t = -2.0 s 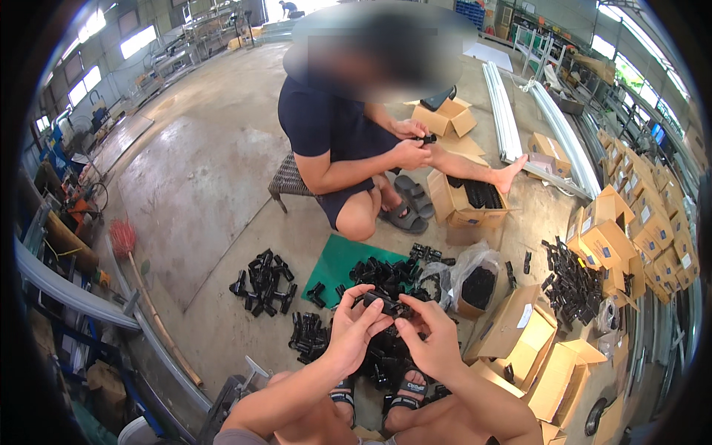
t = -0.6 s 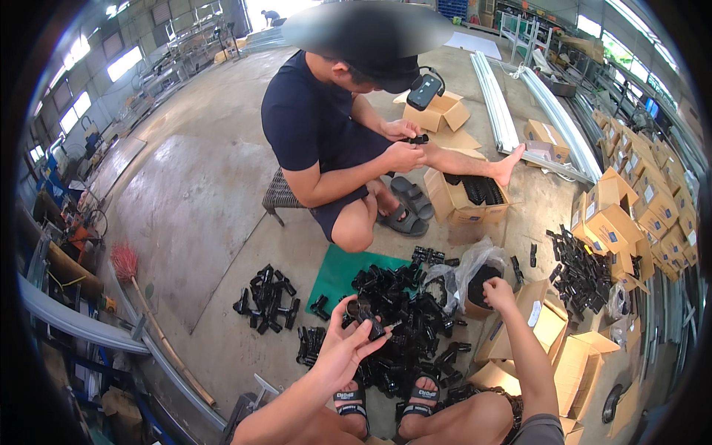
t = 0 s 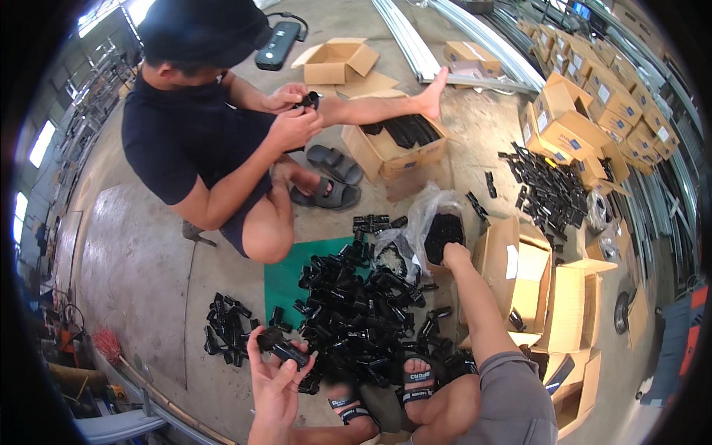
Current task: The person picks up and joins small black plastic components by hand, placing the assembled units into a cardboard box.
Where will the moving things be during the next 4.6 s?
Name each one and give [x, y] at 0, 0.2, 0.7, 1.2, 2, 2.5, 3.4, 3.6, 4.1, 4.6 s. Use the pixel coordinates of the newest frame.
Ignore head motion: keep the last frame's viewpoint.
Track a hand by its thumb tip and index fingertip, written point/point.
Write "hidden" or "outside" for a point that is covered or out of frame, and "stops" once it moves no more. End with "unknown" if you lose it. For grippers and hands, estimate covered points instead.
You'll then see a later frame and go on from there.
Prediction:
black pipe joint connector: [283, 347] [300, 344] [331, 351] [341, 348] [320, 354] [308, 352] [313, 342] [323, 351] [344, 354] [343, 366]
left hand: [296, 361]/[260, 327] [312, 359]/[278, 322] [342, 367]/[332, 328] [348, 371]/[332, 312] [331, 367]/[308, 353] [319, 365]/[296, 352] [324, 360]/[301, 348] [333, 364]/[311, 351] [359, 377]/[337, 361] [353, 386]/[337, 366]
right hand: [443, 263]/[448, 254] [446, 261]/[450, 255] [444, 247]/[441, 243] [350, 356]/[344, 350] [401, 259]/[398, 256] [403, 260]/[403, 260] [402, 263]/[402, 260] [394, 267]/[393, 263] [366, 354]/[365, 340] [357, 369]/[356, 355]

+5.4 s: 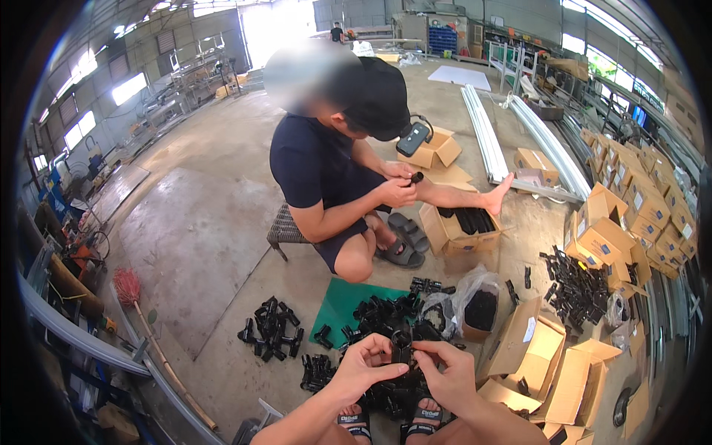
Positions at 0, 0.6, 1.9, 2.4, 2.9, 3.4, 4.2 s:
black pipe joint connector: [402, 350] [404, 346] [386, 345] [357, 325] [374, 337] [397, 342] [403, 339]
left hand: [405, 367]/[389, 354] [407, 368]/[392, 353] [388, 367]/[374, 349] [359, 343]/[353, 325] [373, 357]/[362, 340] [400, 364]/[386, 348] [405, 360]/[393, 337]
right hand: [418, 355]/[417, 343] [421, 353]/[419, 345] [403, 355]/[406, 346] [401, 337]/[403, 325] [395, 346]/[398, 340] [416, 348]/[416, 339] [420, 337]/[419, 327]

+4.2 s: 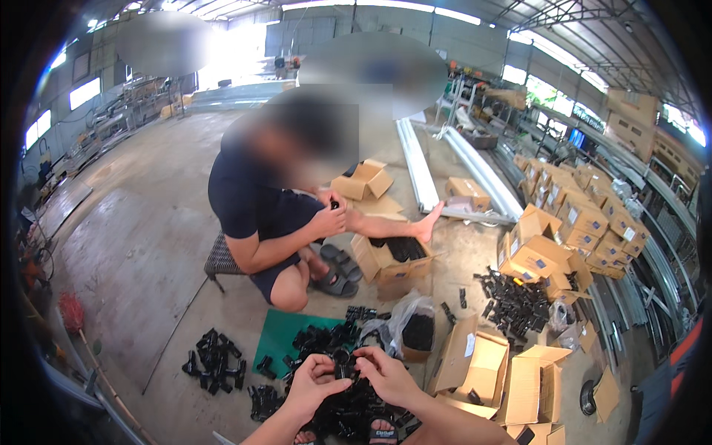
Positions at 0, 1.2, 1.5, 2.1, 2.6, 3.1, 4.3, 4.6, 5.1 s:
black pipe joint connector: hidden hidden hidden [483, 364] [362, 362] [341, 348] [342, 362] [345, 371] [347, 376]
left hand: [348, 384]/[333, 363] [336, 400]/[328, 372] [339, 392]/[336, 372] [364, 398]/[361, 379] [367, 390]/[354, 349] [339, 374]/[326, 339] [346, 386]/[340, 344] [346, 394]/[347, 352] [349, 398]/[348, 356]
right hand: [359, 361]/[357, 353] [466, 396]/[477, 396] [465, 390]/[475, 384] [471, 362]/[480, 358] [353, 375]/[358, 350] [350, 345]/[351, 326] [342, 370]/[347, 363] [346, 381]/[355, 372] [348, 386]/[355, 372]

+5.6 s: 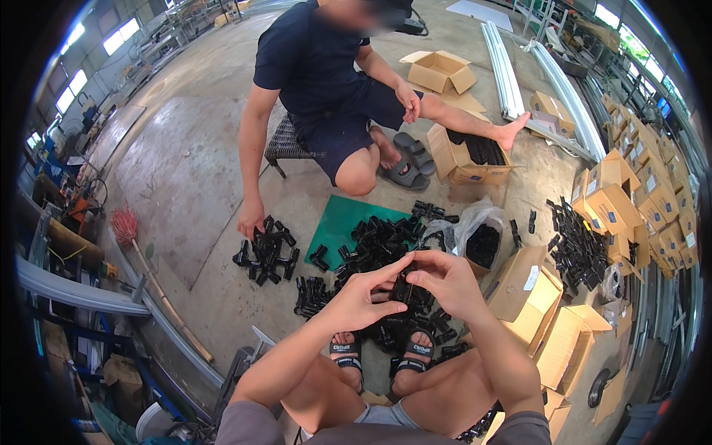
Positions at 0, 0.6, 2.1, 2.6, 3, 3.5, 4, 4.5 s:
black pipe joint connector: [404, 287] [399, 282] [373, 279] [389, 287] [378, 287] stops
left hand: [401, 309]/[409, 252] [401, 307]/[405, 259] [373, 293]/[376, 245] [383, 302]/[389, 255] [375, 302]/[377, 264] stops
right hand: [410, 276]/[409, 257] [438, 248]/[435, 231] [465, 235]/[465, 231] [392, 287]/[390, 281] [385, 294]/[384, 287] [390, 295]/[379, 287] stops

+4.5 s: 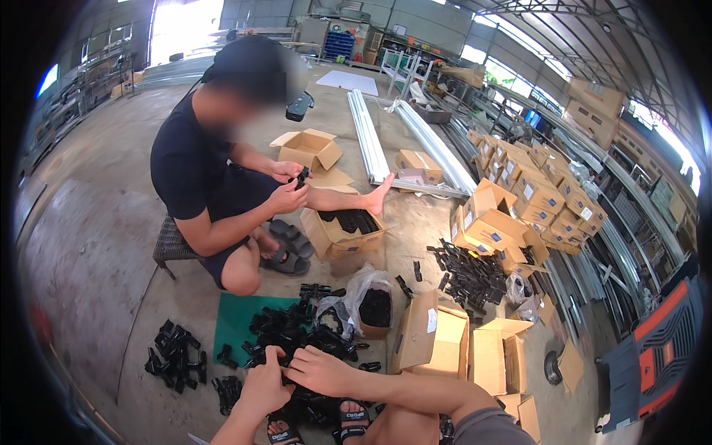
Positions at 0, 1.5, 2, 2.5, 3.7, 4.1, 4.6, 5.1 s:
black pipe joint connector: [286, 372] [279, 376] [278, 372] [280, 354] [288, 349] [289, 347] [296, 348] [296, 355]
left hand: [291, 387]/[279, 356] [283, 385]/[270, 372] [284, 388]/[270, 373] [285, 371]/[270, 358] [298, 374]/[275, 356] [299, 372]/[278, 355] [305, 371]/[284, 354] [306, 379]/[285, 360]
right hand: [302, 380]/[288, 372] [342, 331]/[341, 328] [337, 330]/[336, 328] [338, 325]/[337, 321] [309, 354]/[306, 343] [311, 355]/[307, 344] [314, 353]/[314, 344] [313, 364]/[313, 359]

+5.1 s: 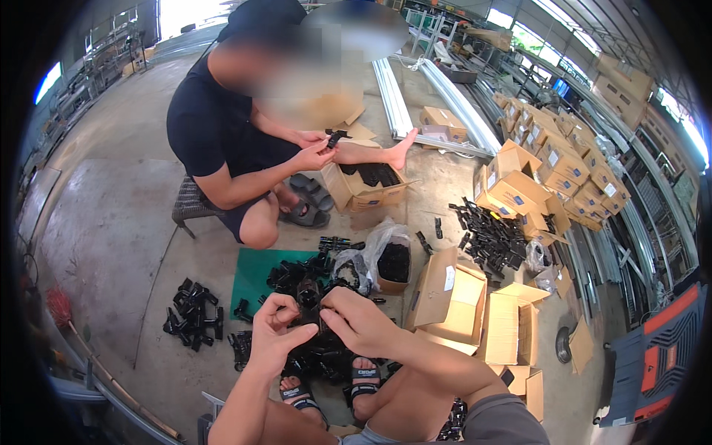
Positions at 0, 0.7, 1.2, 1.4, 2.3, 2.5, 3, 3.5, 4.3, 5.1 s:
black pipe joint connector: [309, 305] [317, 307] [318, 304] [318, 305] [301, 302] [307, 307] [307, 307] [306, 301] [301, 300] [447, 365]
left hand: [319, 331]/[298, 310] [318, 328]/[301, 309] [320, 328]/[304, 310] [320, 328]/[302, 311] [292, 309]/[295, 286] [305, 316]/[310, 295] [311, 327]/[297, 286] [309, 320]/[298, 286] [304, 320]/[297, 285] [283, 318]/[279, 296]
right hand: [326, 314]/[327, 310] [335, 311]/[335, 305] [334, 312]/[335, 312] [334, 310]/[338, 314] [328, 305]/[325, 299] [324, 308]/[323, 297] [320, 316]/[321, 305] [319, 312]/[321, 303] [313, 307]/[315, 300] [436, 366]/[446, 362]

